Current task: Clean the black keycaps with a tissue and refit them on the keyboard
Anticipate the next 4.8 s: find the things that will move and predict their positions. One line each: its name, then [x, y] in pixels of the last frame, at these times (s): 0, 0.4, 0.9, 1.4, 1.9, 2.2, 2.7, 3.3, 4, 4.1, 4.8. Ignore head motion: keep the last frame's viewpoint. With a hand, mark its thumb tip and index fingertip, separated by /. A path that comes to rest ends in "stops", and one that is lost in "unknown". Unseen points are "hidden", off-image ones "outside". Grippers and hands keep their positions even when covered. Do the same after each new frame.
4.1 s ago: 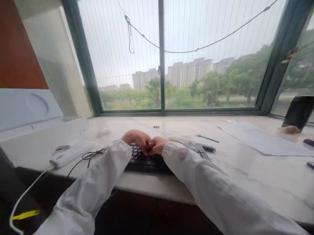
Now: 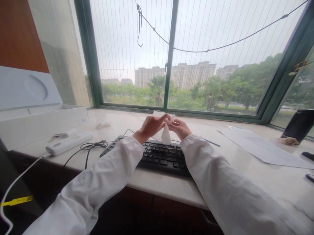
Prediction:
white tissue: [166, 133] [171, 131] [171, 131] [171, 129] [174, 128] [175, 122] [166, 135] hidden hidden hidden hidden
black keycap: [166, 121] [166, 121] [167, 122] [167, 123] [167, 122] [163, 126] [153, 150] [153, 152] [156, 151] stops
left hand: [167, 124]/[168, 119] [167, 124]/[168, 119] [168, 126]/[167, 122] [167, 124]/[169, 122] [167, 124]/[167, 121] [163, 129]/[164, 127] [152, 151]/[154, 149] [152, 151]/[156, 151] [154, 152]/[156, 150] stops
right hand: [167, 124]/[172, 125] [166, 124]/[169, 126] [167, 124]/[178, 127] [169, 122]/[174, 125] [169, 120]/[181, 125] [180, 120]/[181, 121] [164, 132]/[166, 134] [162, 137]/[164, 137] [155, 152]/[159, 151] stops

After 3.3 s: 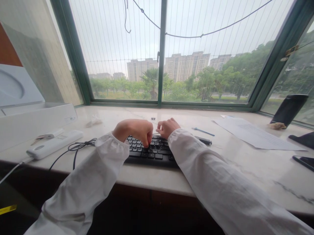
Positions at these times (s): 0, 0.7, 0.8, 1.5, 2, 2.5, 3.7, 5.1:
right hand: [156, 130]/[159, 131] [149, 146]/[154, 145] [149, 147]/[154, 145] [148, 146]/[154, 146] [150, 144]/[153, 142] [149, 145]/[151, 143] [149, 145]/[151, 144] [151, 146]/[157, 146]

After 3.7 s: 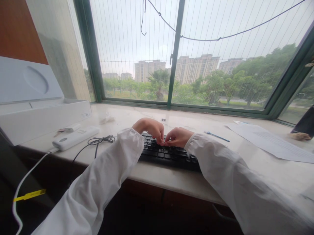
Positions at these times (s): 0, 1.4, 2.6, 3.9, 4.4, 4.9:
left hand: [163, 149]/[160, 145] [162, 149]/[159, 143] [162, 145]/[160, 139] [161, 121]/[161, 118] [157, 119]/[156, 118] [164, 122]/[162, 121]
right hand: [164, 146]/[165, 144] [165, 146]/[171, 147] [166, 143]/[168, 145] [185, 132]/[183, 127] [187, 132]/[184, 127] [188, 130]/[185, 128]

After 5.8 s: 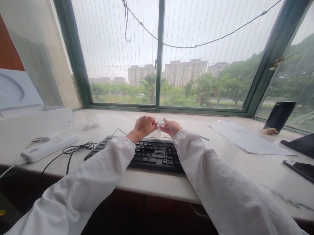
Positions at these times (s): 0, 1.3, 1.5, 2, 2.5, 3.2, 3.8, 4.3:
white tissue: [160, 126] [163, 127] [163, 127] [162, 126] [161, 131] [161, 133] [162, 130] [160, 130]
black keycap: [155, 124] [160, 120] [160, 120] [159, 120] hidden hidden [161, 121] [160, 119]
left hand: [158, 126]/[155, 126] [161, 122]/[160, 121] [161, 122]/[160, 121] [160, 122]/[159, 120] [159, 123]/[161, 119] [159, 125]/[160, 124] [162, 124]/[160, 121] [161, 122]/[160, 119]
right hand: [161, 120]/[159, 121] [160, 122]/[157, 121] [160, 122]/[158, 120] [160, 122]/[158, 121] [158, 119]/[157, 119] [157, 124]/[156, 127] [163, 118]/[160, 121] [161, 117]/[158, 119]

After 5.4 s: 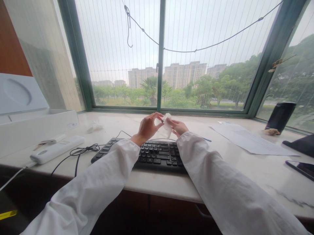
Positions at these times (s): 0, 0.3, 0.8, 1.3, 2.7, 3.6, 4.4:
white tissue: [167, 125] [167, 133] [163, 136] stops
left hand: [163, 124]/[163, 118] [163, 123]/[163, 120] [164, 124]/[164, 115] [165, 122]/[163, 114] [164, 118]/[164, 111] stops
right hand: [167, 118]/[166, 120] [163, 127]/[166, 128] [164, 119]/[163, 121] [164, 118]/[163, 123] [167, 119]/[166, 116] [169, 117]/[167, 118] [168, 119]/[166, 119]

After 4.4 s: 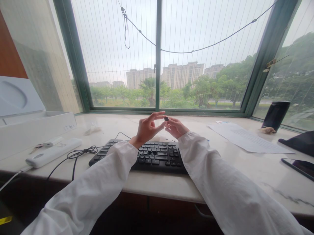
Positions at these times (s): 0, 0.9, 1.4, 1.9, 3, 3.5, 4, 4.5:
black keycap: [166, 119] [166, 119] [166, 119] [166, 119] [155, 130] [152, 141] [149, 149] [150, 152]
left hand: [166, 124]/[165, 113] [166, 124]/[164, 113] [166, 124]/[165, 113] [166, 124]/[165, 114] [155, 130]/[155, 130] [150, 141]/[150, 141] [145, 149]/[143, 149] [145, 151]/[144, 151]
right hand: [166, 120]/[164, 120] [166, 120]/[164, 121] [166, 120]/[164, 121] [166, 120]/[164, 122] [155, 130]/[155, 131] [152, 143]/[149, 141] [150, 154]/[148, 150] [152, 156]/[150, 151]

